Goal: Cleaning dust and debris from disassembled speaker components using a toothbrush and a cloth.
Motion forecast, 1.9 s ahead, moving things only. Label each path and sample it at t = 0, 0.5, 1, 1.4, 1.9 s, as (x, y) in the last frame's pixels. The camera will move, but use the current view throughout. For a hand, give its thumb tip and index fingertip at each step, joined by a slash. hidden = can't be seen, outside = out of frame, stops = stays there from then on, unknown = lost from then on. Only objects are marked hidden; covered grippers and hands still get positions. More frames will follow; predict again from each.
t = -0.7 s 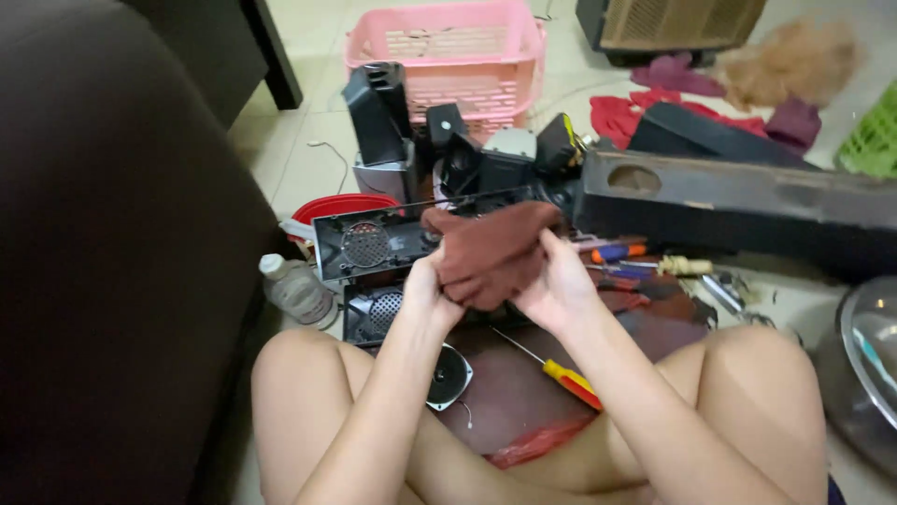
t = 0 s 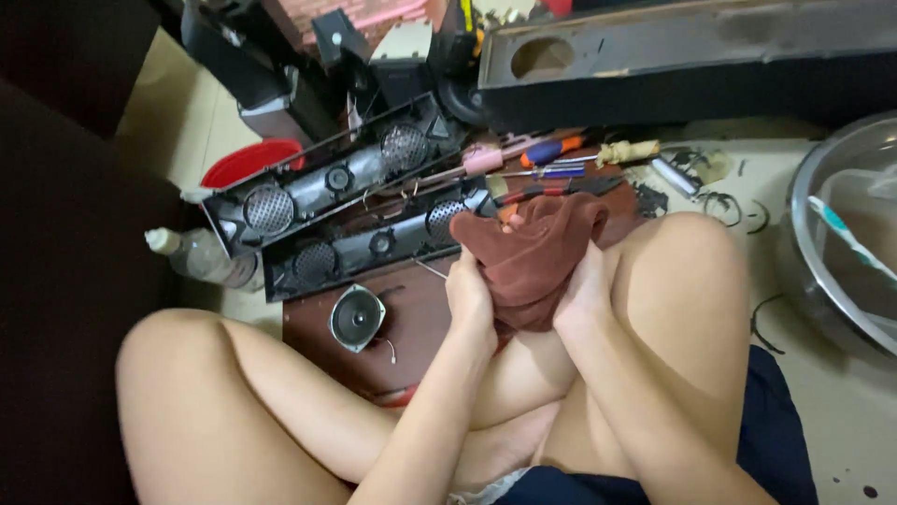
reddish-brown cloth: (530, 260) (455, 332) (254, 349) (232, 351) (236, 351)
left hand: (463, 226)/(498, 242) (446, 309)/(454, 294) (213, 327)/(219, 324) (190, 331)/(189, 333) (191, 330)/(189, 330)
right hand: (569, 219)/(555, 211) (472, 297)/(468, 288) (455, 301)/(450, 294) (451, 300)/(448, 298) (396, 303)/(408, 339)

